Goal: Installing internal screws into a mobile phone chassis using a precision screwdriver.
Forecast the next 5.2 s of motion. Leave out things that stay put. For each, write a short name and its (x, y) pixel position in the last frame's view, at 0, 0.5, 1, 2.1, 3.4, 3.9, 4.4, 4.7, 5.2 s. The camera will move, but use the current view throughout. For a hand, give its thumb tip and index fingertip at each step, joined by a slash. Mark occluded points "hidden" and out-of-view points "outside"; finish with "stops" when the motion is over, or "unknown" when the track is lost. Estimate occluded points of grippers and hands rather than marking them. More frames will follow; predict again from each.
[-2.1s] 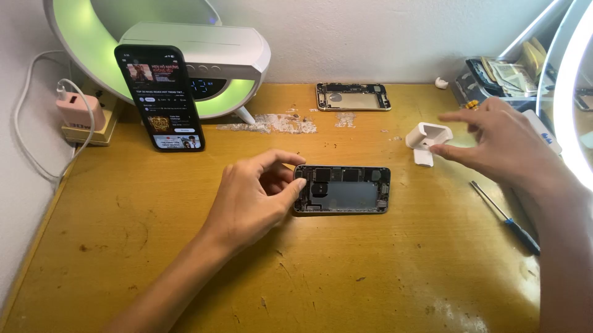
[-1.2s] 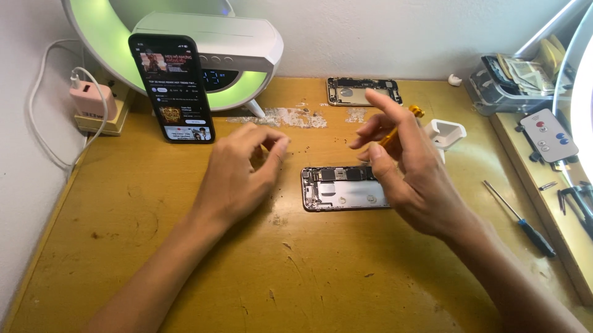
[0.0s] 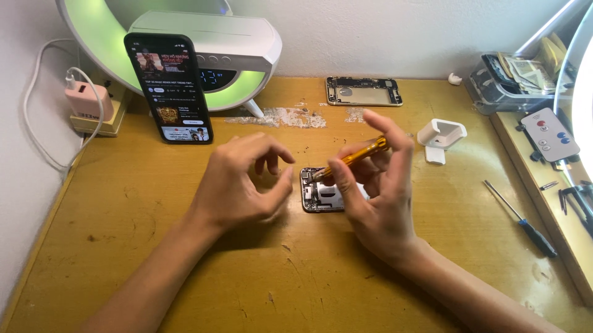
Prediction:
gold precision screwdriver: (354, 156) (356, 154) (356, 154) (355, 157) (342, 169) (342, 165) (345, 164) (353, 154) (352, 156)
left hand: (290, 172)/(288, 168) (306, 187)/(304, 181) (308, 186)/(303, 183) (314, 200)/(304, 176) (315, 220)/(315, 168) (316, 219)/(313, 169) (316, 219)/(314, 171) (312, 200)/(311, 194) (314, 201)/(310, 196)
right hand: (334, 166)/(367, 120) (339, 159)/(369, 119) (339, 160)/(365, 119) (337, 162)/(366, 119) (326, 176)/(342, 139) (324, 173)/(341, 136) (329, 169)/(345, 132) (341, 149)/(363, 119) (339, 151)/(361, 121)

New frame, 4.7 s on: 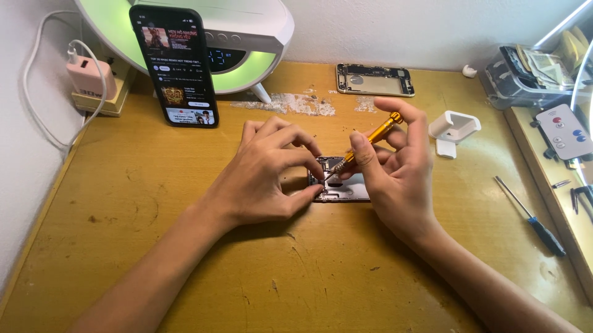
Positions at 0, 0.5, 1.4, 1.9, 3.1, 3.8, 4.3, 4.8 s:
gold precision screwdriver: (366, 142) (365, 144) (366, 149) (351, 164) (347, 162) (311, 190) (344, 164) (369, 148)
left hand: (321, 189)/(320, 182) (323, 190)/(319, 185) (327, 213)/(323, 158) (323, 213)/(323, 156) (322, 212)/(325, 152) (268, 112)/(279, 118) (286, 138)/(290, 142) (315, 179)/(311, 169)
right hand: (354, 137)/(378, 106) (352, 138)/(376, 108) (351, 149)/(377, 115) (336, 168)/(353, 132) (329, 173)/(352, 122) (294, 205)/(309, 197) (320, 175)/(348, 146) (349, 147)/(380, 116)

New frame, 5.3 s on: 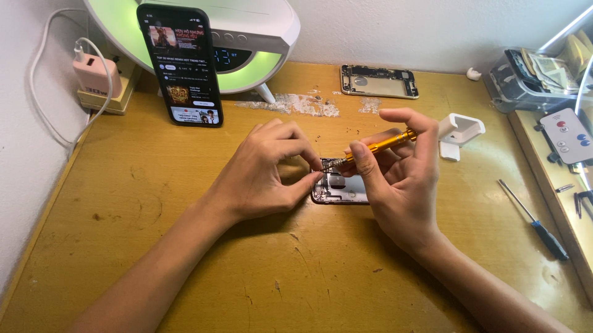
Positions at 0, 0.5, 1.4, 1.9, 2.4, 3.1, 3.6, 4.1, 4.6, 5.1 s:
gold precision screwdriver: (373, 149) (374, 149) (383, 153) (358, 168) (336, 166) (328, 164) (330, 164) (371, 154) stops
right hand: (355, 148)/(387, 117) (357, 146)/(385, 118) (358, 153)/(401, 113) (338, 172)/(358, 137) (326, 178)/(320, 139) (329, 170)/(316, 134) (324, 169)/(315, 141) (341, 164)/(387, 112) (339, 166)/(379, 123) (339, 167)/(379, 131)

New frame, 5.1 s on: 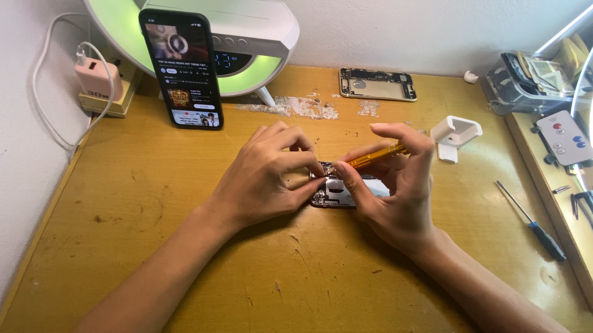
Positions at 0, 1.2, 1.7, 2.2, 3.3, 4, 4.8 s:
gold precision screwdriver: (368, 160) (367, 162) (364, 163) (358, 170) (330, 179) (323, 183) (325, 174)
left hand: (323, 180)/(317, 177) (321, 180)/(316, 175) (320, 181)/(313, 174) (324, 220)/(330, 163) (324, 214)/(327, 163) (326, 213)/(330, 163) (289, 199)/(291, 173)
right hand: (338, 169)/(377, 133) (337, 171)/(376, 140) (335, 174)/(372, 140) (329, 184)/(375, 125) (316, 188)/(313, 157) (320, 180)/(308, 154) (312, 183)/(321, 162)

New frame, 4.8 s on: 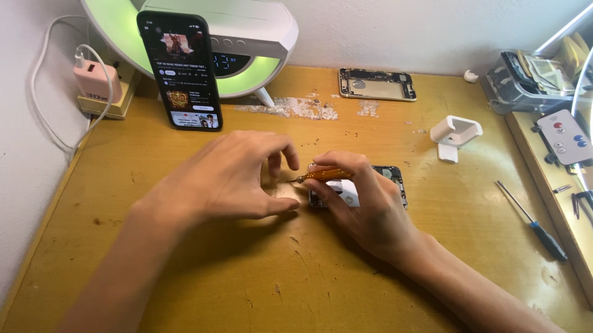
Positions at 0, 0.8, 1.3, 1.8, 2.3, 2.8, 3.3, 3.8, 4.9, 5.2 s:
gold precision screwdriver: (326, 175) (339, 166) (345, 162) (357, 160) (362, 161) (364, 162) (358, 168) stops
left hand: (290, 201)/(291, 174) (284, 196)/(248, 182) (300, 184)/(254, 183) (255, 217)/(270, 218) (309, 196)/(305, 192) (308, 196)/(305, 193) (308, 198)/(301, 194) (310, 200)/(302, 195) (311, 201)/(307, 199) (312, 203)/(307, 200)
right hand: (313, 184)/(322, 163) (323, 176)/(342, 151) (328, 174)/(348, 146) (340, 164)/(363, 136) (342, 164)/(369, 133) (344, 164)/(370, 133) (337, 173)/(361, 142) (337, 175)/(359, 143) (327, 185)/(369, 126) (329, 188)/(371, 133)

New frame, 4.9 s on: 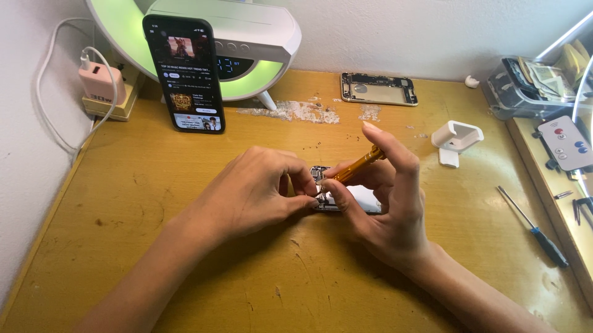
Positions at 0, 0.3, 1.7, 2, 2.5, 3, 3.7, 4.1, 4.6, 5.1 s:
gold precision screwdriver: (352, 169) (355, 172) (353, 173) (345, 170) (340, 173) (327, 177) (323, 180) (346, 154) (328, 145) (327, 147)
left hand: (312, 204)/(307, 202) (313, 205)/(308, 203) (314, 210)/(309, 190) (317, 220)/(317, 165) (312, 213)/(316, 174) (317, 213)/(318, 176) (318, 209)/(313, 174) (313, 217)/(304, 155) (279, 157)/(284, 145) (283, 167)/(294, 148)
right hand: (328, 188)/(371, 130) (330, 191)/(373, 137) (328, 190)/(368, 140) (325, 187)/(353, 135) (321, 189)/(347, 141) (323, 184)/(321, 151) (315, 188)/(316, 160) (327, 163)/(358, 111) (306, 156)/(328, 136) (306, 157)/(326, 138)

